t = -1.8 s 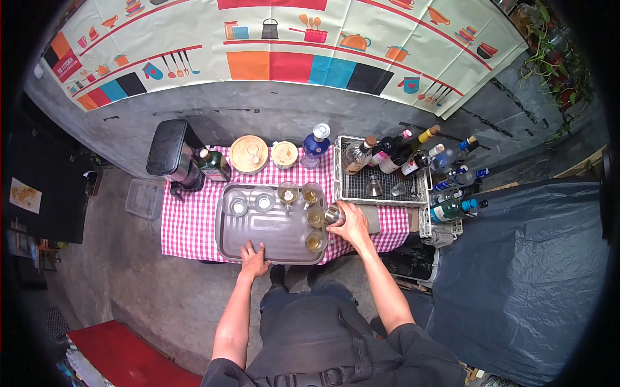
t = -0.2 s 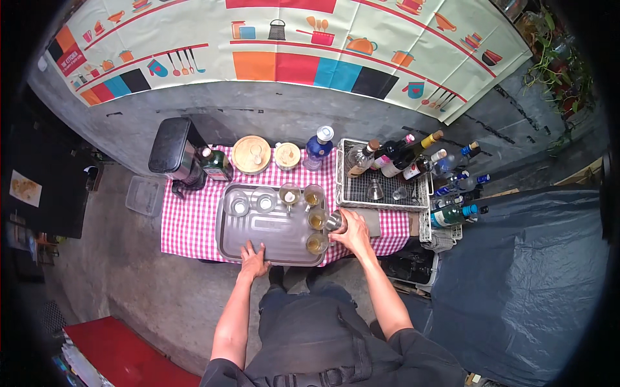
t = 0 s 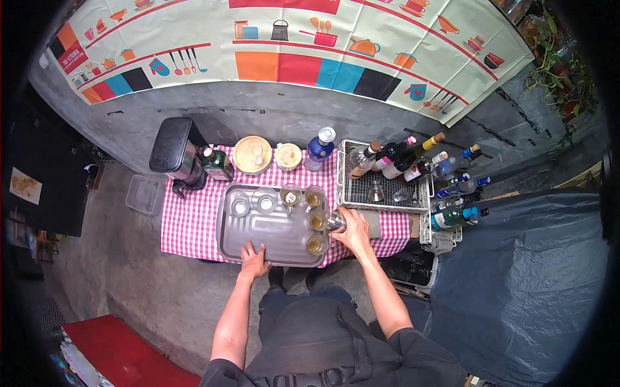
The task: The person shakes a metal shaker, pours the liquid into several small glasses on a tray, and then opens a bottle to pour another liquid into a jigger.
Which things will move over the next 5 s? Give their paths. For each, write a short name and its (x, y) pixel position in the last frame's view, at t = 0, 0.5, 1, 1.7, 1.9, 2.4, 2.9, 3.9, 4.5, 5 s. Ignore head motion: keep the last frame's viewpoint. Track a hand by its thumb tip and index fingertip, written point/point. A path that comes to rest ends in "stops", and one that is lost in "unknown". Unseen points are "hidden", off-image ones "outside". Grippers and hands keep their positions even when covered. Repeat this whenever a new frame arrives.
steel shaker cup: (336, 222) (338, 215) (330, 196) (318, 188) (310, 188) (307, 188) (333, 235) (342, 245) (350, 271) (367, 265)
left hand: (270, 265)/(263, 244) (271, 265)/(263, 244) (271, 265)/(263, 244) (272, 264)/(263, 244) (272, 265)/(264, 244) (273, 265)/(265, 245) (271, 265)/(263, 244) (265, 259)/(260, 247) (318, 285)/(312, 271) (359, 277)/(362, 250)
right hand: (332, 236)/(341, 208) (331, 230)/(343, 202) (324, 212)/(336, 183) (312, 204)/(324, 175) (306, 204)/(312, 174) (304, 204)/(312, 175) (330, 250)/(337, 220) (332, 259)/(350, 234) (336, 283)/(357, 261) (361, 277)/(379, 253)

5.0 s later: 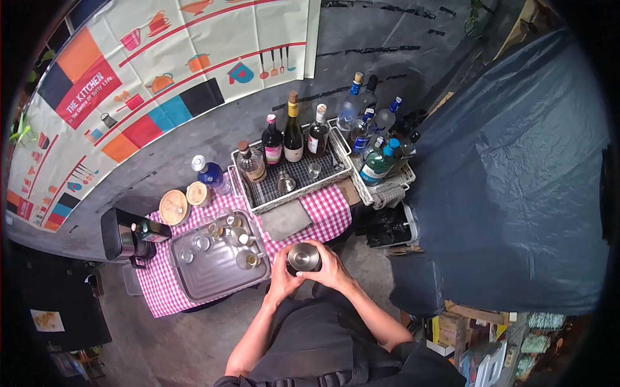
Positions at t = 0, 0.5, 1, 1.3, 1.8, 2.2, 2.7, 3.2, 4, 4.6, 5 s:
steel shaker cup: (303, 258) (319, 215) (307, 193) (282, 185) (267, 188) (265, 191) (267, 191) stops
left hand: (306, 272)/(293, 246) (317, 235)/(307, 212) (313, 216)/(298, 192) (292, 206)/(270, 188) (278, 205)/(254, 193) (277, 208)/(251, 197) (281, 206)/(252, 193) (299, 229)/(288, 218) (305, 250)/(290, 221) (304, 250)/(288, 222) (309, 235)/(290, 221)
right hand: (300, 274)/(307, 241) (316, 236)/(320, 206) (321, 207)/(326, 184) (317, 182)/(321, 162) (319, 185)/(318, 170) (316, 187)/(318, 171) (316, 185)/(321, 165) (328, 220)/(327, 201) (326, 240)/(320, 216) (346, 202)/(351, 197) (374, 163)/(387, 166)

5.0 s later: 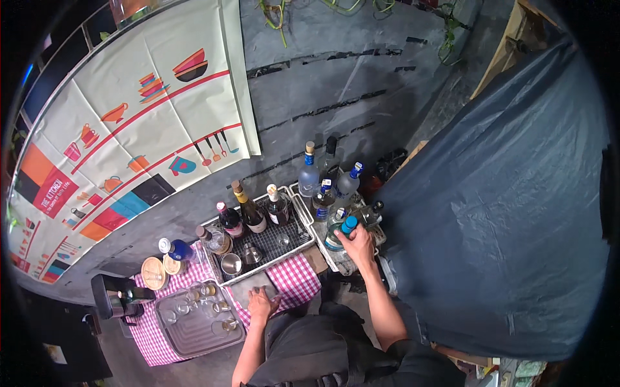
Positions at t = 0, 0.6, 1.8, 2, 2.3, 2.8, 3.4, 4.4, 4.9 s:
green bottle with turquoise neck: (339, 234) (342, 234) (273, 310) (265, 324) (257, 334) (273, 326) (261, 338) (255, 324) (236, 324)
turquoise bottle cap: (351, 222) (348, 226) hidden hidden hidden hidden hidden (311, 255) (298, 270)
left hand: (280, 298)/(262, 285) (307, 282)/(290, 271) (285, 333)/(261, 296) (275, 347)/(261, 305) (253, 361)/(278, 316) (273, 350)/(269, 305) (257, 365)/(282, 318) (253, 357)/(260, 305) (244, 355)/(236, 308)
right hand: (336, 232)/(351, 232) (334, 234)/(346, 237) (282, 273)/(296, 278) (278, 296)/(288, 296) (273, 325)/(282, 317) (298, 300)/(308, 302) (278, 319)/(294, 313) (313, 242)/(309, 254) (293, 276)/(298, 265)

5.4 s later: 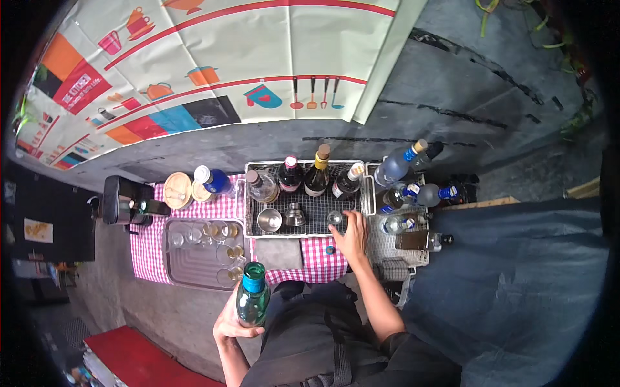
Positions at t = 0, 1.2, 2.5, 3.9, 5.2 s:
steel shaker cup: (269, 221) (269, 221) (308, 250) stops
green bottle with turquoise neck: (252, 299) (240, 308) (243, 300) (262, 296) (267, 302)
clear measuring shot glass: (335, 219) hidden (334, 218) (339, 224) (304, 261)
steel shaker strainer lid: (294, 216) (308, 211) (316, 210) stops
left hand: (261, 334)/(255, 280) (253, 339)/(238, 292) (251, 333)/(242, 282) (270, 327)/(260, 278) (265, 323)/(270, 290)
right hand: (334, 229)/(347, 213) (318, 208)/(313, 199) (303, 261)/(312, 232) (331, 232)/(337, 216) (303, 273)/(296, 252)

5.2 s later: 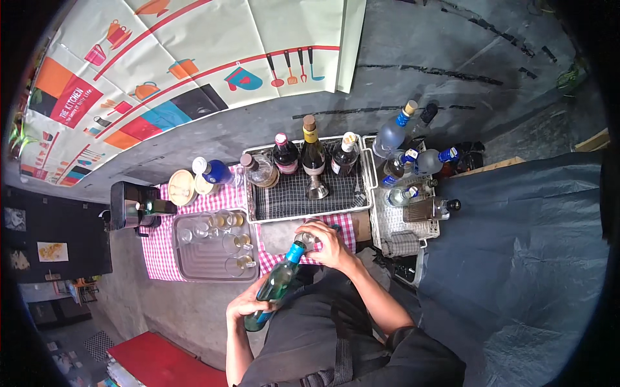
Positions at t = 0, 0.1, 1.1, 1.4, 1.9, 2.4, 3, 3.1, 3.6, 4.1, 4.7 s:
clear measuring shot glass: (306, 240) (306, 239) (307, 240) (307, 240) (307, 241) (308, 241) (308, 242) (308, 242) (309, 242) (310, 242) (322, 233)
right hand: (307, 254)/(298, 232) (308, 252)/(299, 231) (310, 251)/(299, 231) (311, 252)/(299, 232) (311, 252)/(300, 233) (310, 253)/(300, 234) (310, 253)/(299, 234) (311, 253)/(300, 234) (312, 253)/(300, 235) (310, 254)/(302, 233) (321, 244)/(318, 218)

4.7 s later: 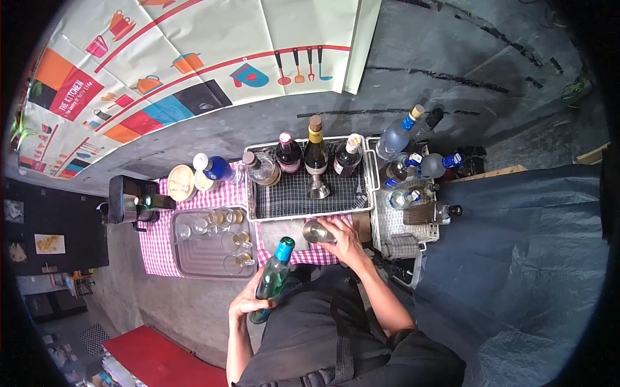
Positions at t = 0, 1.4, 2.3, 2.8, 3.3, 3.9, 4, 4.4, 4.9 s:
clear measuring shot glass: (323, 233) (310, 240) (310, 241) (310, 241) (310, 241) (310, 241) (311, 241) (313, 240) (324, 233)
right hand: (321, 244)/(319, 218) (315, 250)/(303, 230) (316, 251)/(304, 232) (316, 252)/(303, 232) (316, 252)/(303, 233) (316, 252)/(304, 234) (316, 252)/(304, 234) (315, 252)/(306, 231) (321, 241)/(323, 221)

